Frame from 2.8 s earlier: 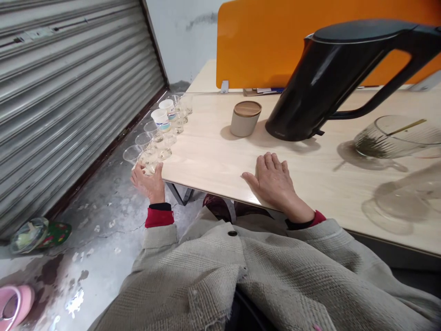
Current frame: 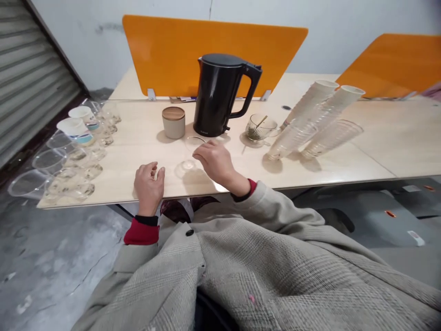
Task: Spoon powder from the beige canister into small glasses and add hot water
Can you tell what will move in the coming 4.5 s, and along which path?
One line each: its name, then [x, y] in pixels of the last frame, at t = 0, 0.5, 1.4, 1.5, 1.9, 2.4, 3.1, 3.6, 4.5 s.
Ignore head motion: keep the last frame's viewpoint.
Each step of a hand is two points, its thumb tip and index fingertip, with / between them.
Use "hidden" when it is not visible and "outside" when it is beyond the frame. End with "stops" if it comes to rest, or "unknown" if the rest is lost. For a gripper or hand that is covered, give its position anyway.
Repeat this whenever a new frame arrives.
beige ceramic canister: [174, 125] [174, 125] [172, 127] [173, 127] [191, 109] [175, 176] [172, 180] [177, 174] [178, 174]
round wooden lid: [173, 113] [173, 113] [171, 115] [173, 114] [198, 91] [175, 168] [173, 167] [221, 155] [223, 158]
clear plastic cup: [194, 152] [173, 153] stops
left hand: [161, 169]/[158, 165] [162, 169]/[160, 166] [166, 171]/[164, 166] [166, 171]/[164, 166] [158, 170]/[156, 164] [170, 185]/[156, 164] [184, 186]/[165, 161] stops
right hand: [194, 153]/[192, 159] [174, 156]/[174, 159] [167, 128]/[171, 111] [169, 127]/[173, 111] [189, 109]/[195, 72] [168, 185]/[169, 153] [161, 174]/[170, 152] [211, 160]/[220, 147] [268, 113]/[260, 119]

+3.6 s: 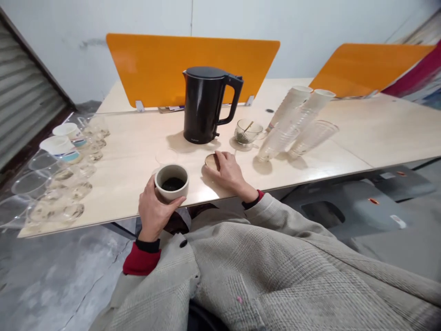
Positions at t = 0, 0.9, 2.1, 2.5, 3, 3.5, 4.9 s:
long gold spoon: [247, 128] [246, 129] [185, 171] [185, 163] [193, 149] [175, 149] [243, 131]
right hand: [204, 167]/[212, 154] [254, 119]/[247, 125] [182, 172]/[183, 178] [191, 154]/[194, 163] [208, 134]/[202, 144] [182, 144]/[183, 150] [247, 125]/[243, 127]

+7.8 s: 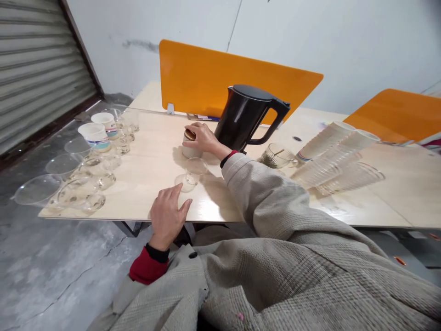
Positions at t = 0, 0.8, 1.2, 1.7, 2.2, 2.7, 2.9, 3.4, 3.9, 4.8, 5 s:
black electric kettle: [240, 118] [240, 118] [240, 118] [237, 121] [247, 134] [259, 169] [259, 171] [258, 170] [254, 169] [248, 167] [247, 166]
left hand: [188, 198]/[182, 185] [188, 198]/[183, 185] [188, 197]/[181, 185] [188, 197]/[181, 185] [194, 198]/[187, 185] [259, 199]/[240, 173] [260, 198]/[241, 177] [253, 191]/[241, 177] [246, 187]/[239, 176] [240, 186]/[237, 177] [240, 186]/[236, 178]
right hand: [184, 143]/[183, 128] [184, 144]/[186, 131] [213, 119]/[218, 104] [272, 107]/[281, 101] [292, 119]/[288, 123] [308, 117]/[334, 133] [286, 117]/[323, 127] [246, 119]/[273, 120] [233, 121]/[255, 117] [219, 120]/[241, 116] [218, 121]/[239, 116]

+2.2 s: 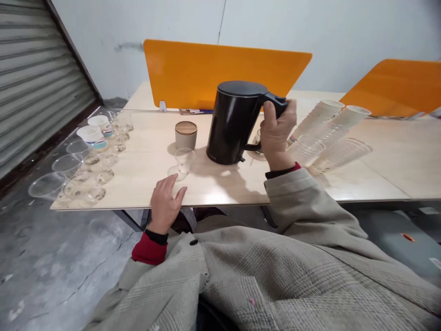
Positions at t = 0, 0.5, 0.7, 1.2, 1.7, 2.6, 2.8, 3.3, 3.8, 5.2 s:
black electric kettle: [234, 122] [241, 153] [241, 154] [241, 154] [238, 154] [232, 153] [232, 152] [231, 151] [231, 149] hidden
left hand: [185, 186]/[179, 175] [234, 176]/[222, 157] [235, 175]/[224, 161] [230, 171]/[225, 162] [225, 168]/[223, 161] [220, 168]/[221, 162] [219, 167]/[220, 162] [218, 165]/[221, 162] [218, 164]/[221, 162] [171, 171]/[165, 165]
right hand: [269, 102]/[267, 106] [264, 97]/[290, 108] [248, 99]/[280, 104] [219, 106]/[238, 104] [209, 109]/[225, 103] [197, 110]/[214, 104] [196, 111]/[212, 104] [192, 110]/[207, 107] [190, 109]/[207, 104] unknown

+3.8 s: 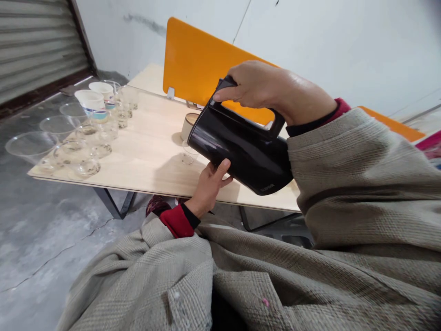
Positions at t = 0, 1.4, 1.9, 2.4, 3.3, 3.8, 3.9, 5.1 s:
black electric kettle: [239, 148] hidden [232, 112] [235, 113] stops
left hand: [231, 157]/[230, 158] [177, 158]/[170, 151] [174, 156]/[167, 151] [173, 157]/[167, 151] [170, 157]/[165, 148] [170, 157]/[166, 147] [171, 158]/[170, 146] [175, 161]/[172, 149]

